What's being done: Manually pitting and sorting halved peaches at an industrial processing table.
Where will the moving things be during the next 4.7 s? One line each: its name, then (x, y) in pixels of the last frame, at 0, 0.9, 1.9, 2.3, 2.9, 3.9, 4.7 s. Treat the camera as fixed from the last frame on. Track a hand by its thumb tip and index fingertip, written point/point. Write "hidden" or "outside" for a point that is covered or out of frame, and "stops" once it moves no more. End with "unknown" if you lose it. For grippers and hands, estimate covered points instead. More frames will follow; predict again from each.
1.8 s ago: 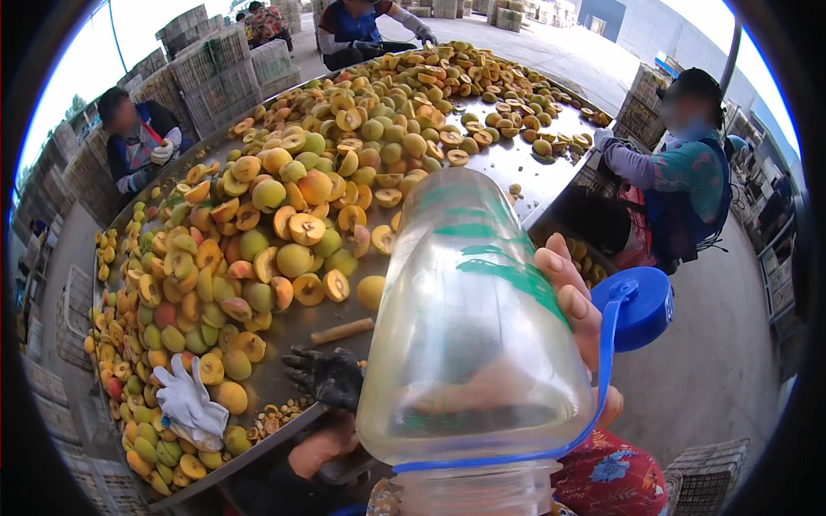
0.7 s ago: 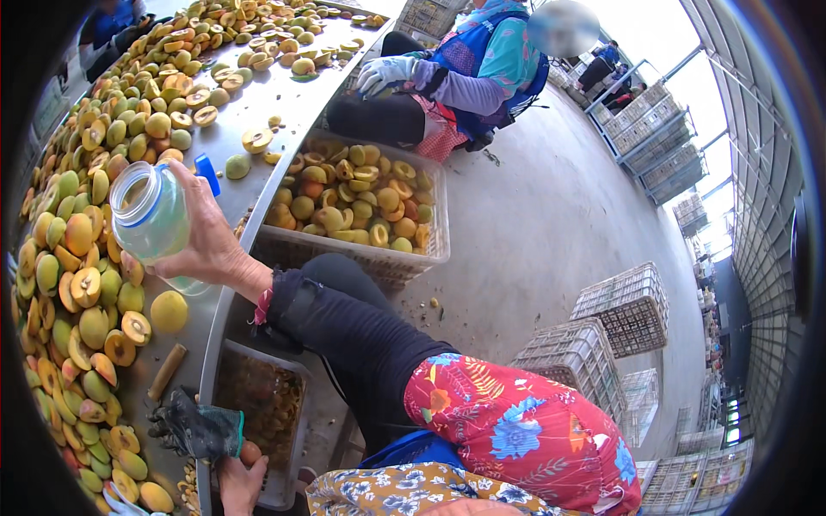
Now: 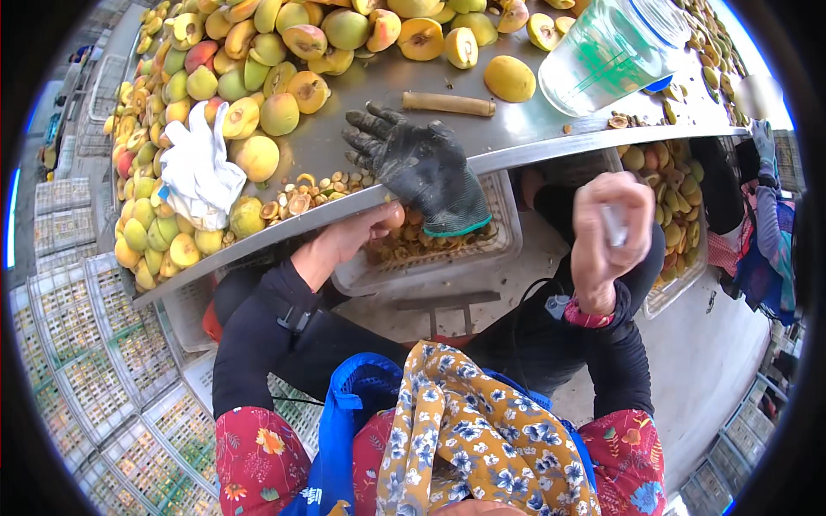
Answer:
hard-boiled egg: (391, 215) (421, 211) (407, 221) (408, 222) (406, 222) (400, 223) (398, 224)
crumpled white tissue: (614, 223) hidden hidden hidden (430, 215) hidden hidden
left hand: (391, 208)/(394, 209) (391, 215)/(392, 200) (418, 230)/(413, 204) (419, 235)/(408, 201) (419, 241)/(407, 206) (409, 236)/(407, 206) (402, 241)/(409, 208)
right hand: (573, 196)/(590, 190) (418, 203)/(415, 179) (410, 221)/(409, 208) (415, 219)/(414, 213) (416, 224)/(412, 219) (422, 212)/(416, 197) (457, 245)/(454, 232)

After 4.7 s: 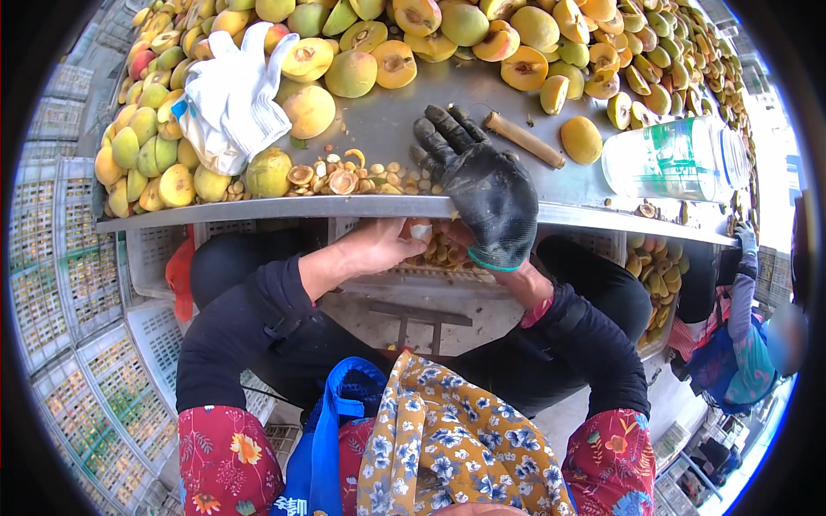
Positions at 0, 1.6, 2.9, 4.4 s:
left hand: (418, 250)/(433, 218) (390, 228)/(392, 207) (419, 252)/(432, 224) (410, 256)/(432, 223)
right hand: (471, 270)/(469, 255) (387, 217)/(394, 215) (415, 247)/(405, 196) (442, 217)/(437, 151)

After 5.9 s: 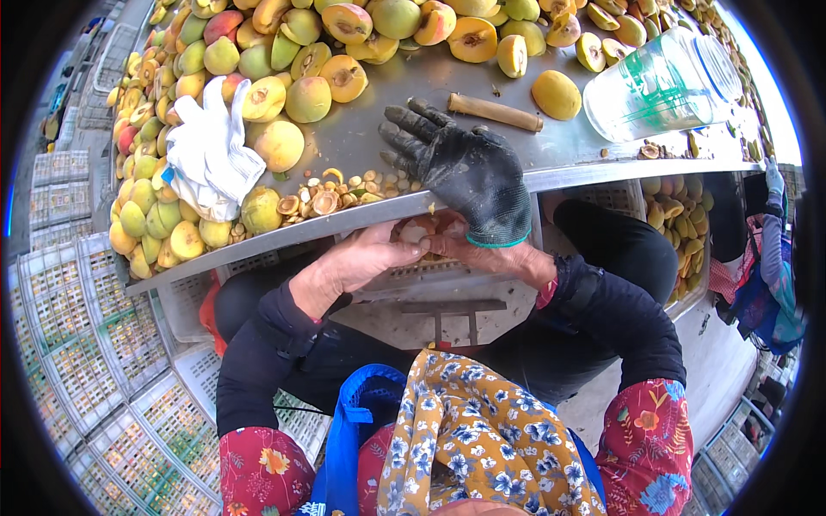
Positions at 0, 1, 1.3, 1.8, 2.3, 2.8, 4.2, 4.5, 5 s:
right hand: (424, 242)/(416, 220) (431, 239)/(427, 221) (427, 208)/(424, 179) (428, 236)/(425, 194) (427, 219)/(425, 184) (431, 239)/(430, 226) (435, 222)/(426, 183) (435, 235)/(429, 191) (443, 225)/(427, 182)

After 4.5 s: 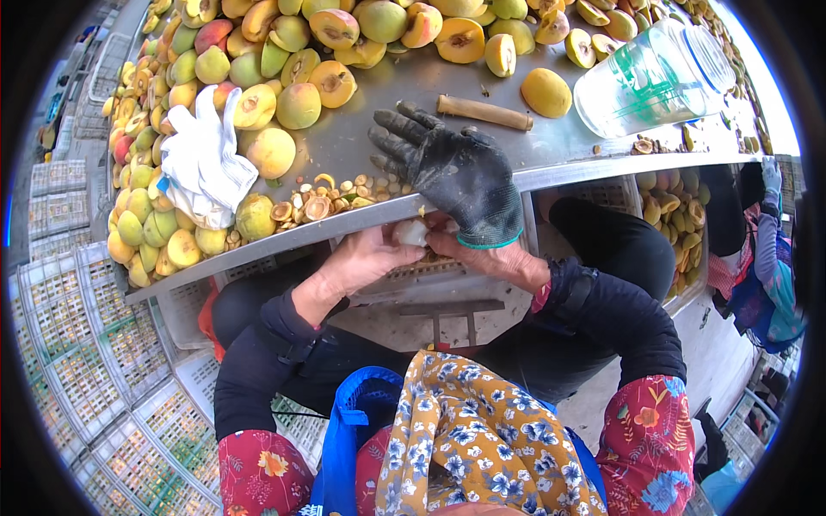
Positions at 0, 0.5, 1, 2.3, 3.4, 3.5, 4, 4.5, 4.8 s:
hard-boiled egg: (410, 233) (409, 235) (409, 238) (410, 249) (417, 253) (414, 248) (412, 229) stops
crumpled white tissue: (452, 226) (452, 226) hidden (451, 242) (444, 242) (452, 229) stops
left hand: (421, 255)/(425, 208) (416, 256)/(426, 209) (411, 260)/(418, 211) (406, 267)/(414, 229) (402, 263)/(414, 220) (405, 263)/(412, 221) (421, 250)/(421, 207) stops
right hand: (429, 237)/(421, 194) (436, 227)/(419, 184) (432, 201)/(422, 177) (428, 249)/(430, 239) (424, 250)/(420, 239) (431, 228)/(427, 214) (418, 239)/(416, 202) (423, 245)/(424, 228) (425, 241)/(426, 227)

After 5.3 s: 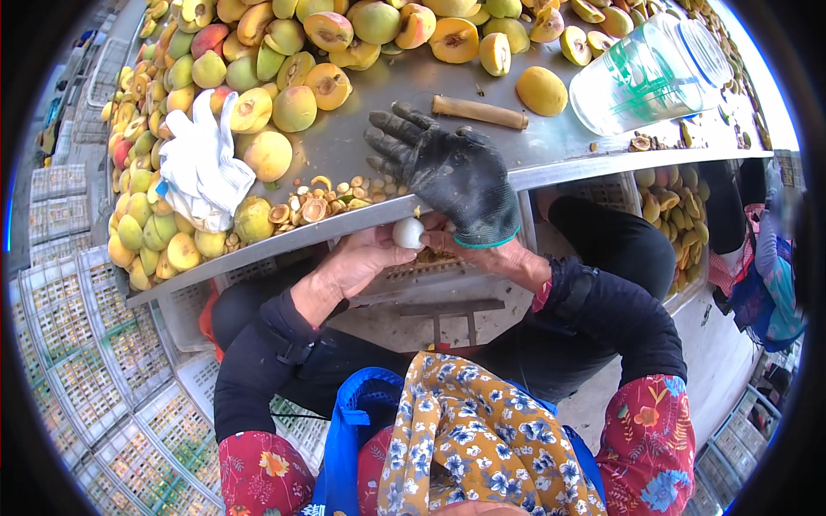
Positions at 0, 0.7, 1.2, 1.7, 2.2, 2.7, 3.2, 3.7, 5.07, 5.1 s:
hard-boiled egg: (408, 233) (414, 239) (418, 227) (425, 224) (468, 479) outside outside (542, 297) (467, 247) (465, 247)
crumpled white tissue: hidden hidden (519, 232) (632, 503) (666, 334) (631, 259) (631, 258) (623, 304) (526, 272) (520, 271)
left hand: (416, 252)/(422, 206) (419, 261)/(420, 214) (423, 250)/(427, 214) (421, 248)/(427, 213) (440, 497)/(506, 466) outside outside (525, 357)/(545, 243) (473, 265)/(474, 237) (471, 263)/(472, 236)
right hand: (427, 236)/(419, 201) (445, 224)/(441, 200) (515, 254)/(505, 220) outside/(627, 486) (639, 319)/(654, 311) (621, 243)/(638, 244) (621, 242)/(639, 244) (616, 283)/(605, 292) (507, 268)/(502, 246) (503, 266)/(499, 245)

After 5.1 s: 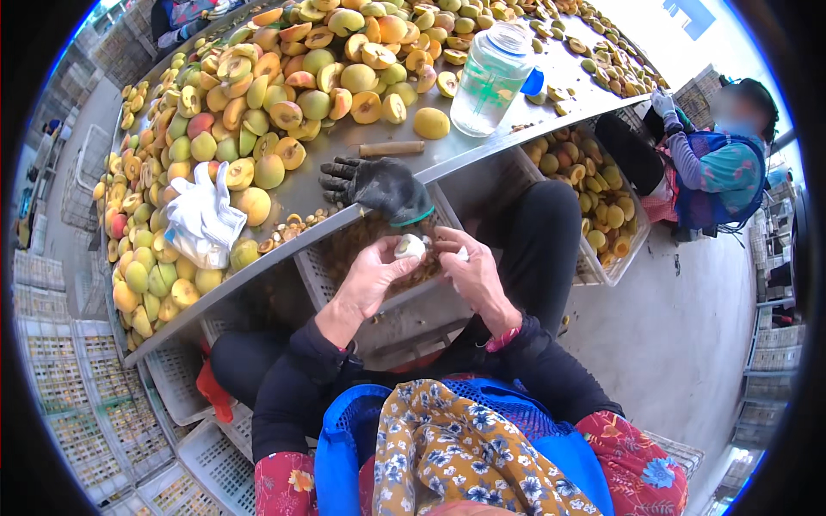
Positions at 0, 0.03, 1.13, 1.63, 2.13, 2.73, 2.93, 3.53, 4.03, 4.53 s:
hard-boiled egg: (409, 248) (408, 249) (402, 251) (400, 251) (401, 252) (398, 251) (397, 251) (434, 290) (431, 464) (424, 459)
crumpled white tissue: (462, 254) (457, 256) (441, 255) (437, 259) (437, 259) (437, 257) (439, 256) (442, 257) (445, 259) (449, 260)
left hand: (416, 257)/(414, 242) (415, 257)/(412, 243) (407, 259)/(400, 245) (406, 257)/(403, 249) (405, 259)/(402, 248) (400, 260)/(399, 244) (402, 263)/(399, 244) (422, 320)/(445, 279) (388, 474)/(433, 453) (388, 479)/(427, 444)
right hand: (445, 254)/(437, 242) (441, 255)/(434, 243) (418, 262)/(413, 249) (414, 256)/(413, 252) (420, 259)/(414, 251) (412, 259)/(412, 254) (413, 259)/(413, 254) (422, 262)/(419, 247) (424, 262)/(422, 254) (427, 261)/(425, 255)

